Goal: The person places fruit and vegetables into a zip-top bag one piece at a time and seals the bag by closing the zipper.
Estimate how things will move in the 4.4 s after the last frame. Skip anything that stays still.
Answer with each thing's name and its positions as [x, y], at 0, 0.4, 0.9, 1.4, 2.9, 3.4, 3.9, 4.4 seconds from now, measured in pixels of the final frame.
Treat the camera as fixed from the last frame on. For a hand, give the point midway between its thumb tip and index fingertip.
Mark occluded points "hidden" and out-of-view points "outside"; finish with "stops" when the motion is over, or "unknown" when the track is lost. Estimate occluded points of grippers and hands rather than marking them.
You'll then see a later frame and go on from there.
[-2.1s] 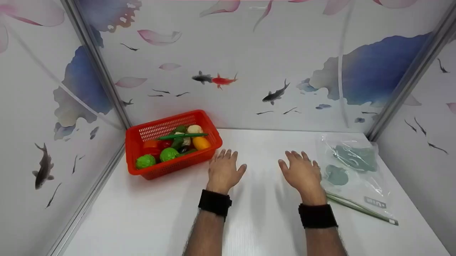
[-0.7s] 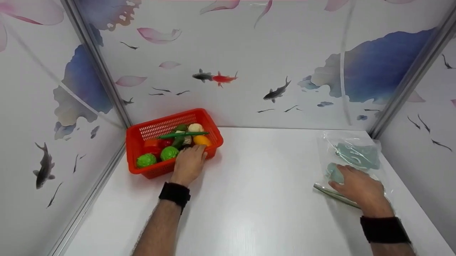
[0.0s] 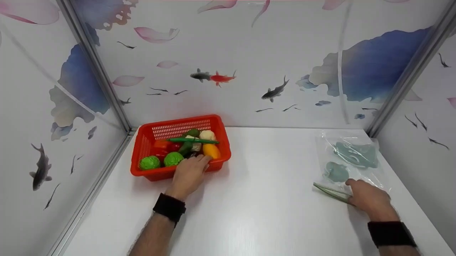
clear zip-top bag: [352, 167] [347, 166] [342, 162] [339, 162] [314, 164] [308, 164] [299, 163] [294, 164]
round green cabbage: [173, 159] [173, 159] [181, 162] [186, 163] [247, 157] [266, 157] [268, 163] [277, 164]
left hand: [214, 163] [220, 172] [213, 163] [193, 165] [255, 158] [272, 159] [275, 164] [274, 164]
right hand: [351, 193] [345, 184] [330, 174] [324, 168] [291, 157] [282, 156] [286, 147] [293, 140]

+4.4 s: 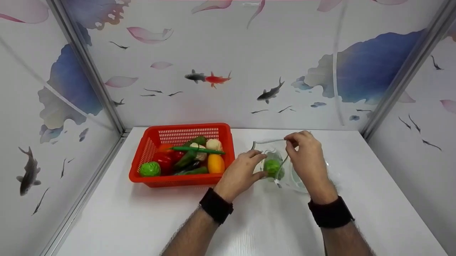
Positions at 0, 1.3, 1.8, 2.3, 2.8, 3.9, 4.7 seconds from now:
round green cabbage: [272, 167] [320, 155] stops
dark green pepper: [186, 159] hidden hidden hidden [193, 148] [221, 139] [265, 159]
left hand: [270, 166] [218, 147] [204, 146] [196, 155] [197, 148] [225, 140] [264, 161]

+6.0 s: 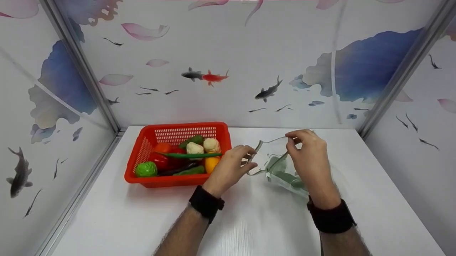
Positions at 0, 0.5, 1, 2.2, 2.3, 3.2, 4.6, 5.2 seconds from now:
long thin green chili: [190, 156] [190, 156] [190, 156] [192, 154] [194, 151] [200, 123] [248, 160] [259, 172]
left hand: [259, 160] [235, 155] [215, 155] [215, 153] [216, 149] [207, 122] [244, 142] [252, 160]

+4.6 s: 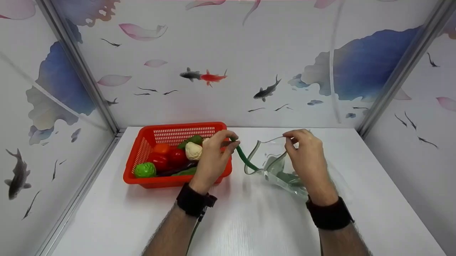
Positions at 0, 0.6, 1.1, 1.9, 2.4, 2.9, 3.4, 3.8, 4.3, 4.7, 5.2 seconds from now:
round green cabbage: [145, 170] [145, 170] [145, 170] [145, 170] [145, 170] [145, 170] [145, 170] [152, 164] [160, 158] [167, 153] [187, 148]
long thin green chili: [246, 160] [258, 172] [274, 180] hidden hidden hidden hidden hidden hidden hidden hidden
left hand: [242, 142] [251, 159] [264, 175] [252, 166] [222, 153] [192, 152] [171, 161] [166, 167] [163, 165] [174, 152] [196, 146]
right hand: [289, 139] [287, 140] [285, 140] [291, 142] [295, 137] stops

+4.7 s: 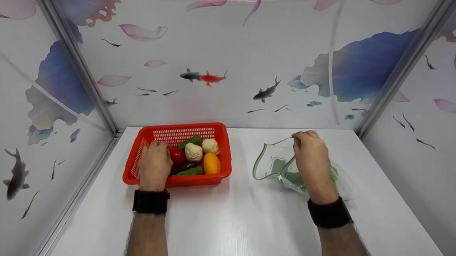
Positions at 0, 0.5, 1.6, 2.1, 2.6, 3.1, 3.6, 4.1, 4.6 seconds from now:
clear zip-top bag: [294, 171] [294, 171] [294, 171] [298, 171] [304, 165] stops
round green cabbage: [167, 154] [187, 149] [247, 150] [275, 157] [309, 173] stops
dark green pepper: [190, 171] [190, 171] [190, 171] [190, 171] [190, 171] [190, 171] [190, 171] [195, 170] [200, 169]
left hand: [173, 153] [195, 147] [256, 150] [282, 159] [283, 157] [262, 153] [235, 160] [214, 163] [200, 170]
right hand: [297, 139] [296, 140] [294, 140] [302, 133] [315, 130] [317, 130] stops

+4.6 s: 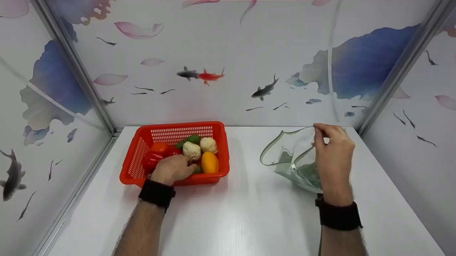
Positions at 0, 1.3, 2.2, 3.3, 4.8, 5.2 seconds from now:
dark green pepper: [195, 169] [192, 166] [215, 145] [265, 149] hidden hidden
left hand: [197, 169] [195, 160] [219, 146] [268, 150] [245, 154] [229, 153]

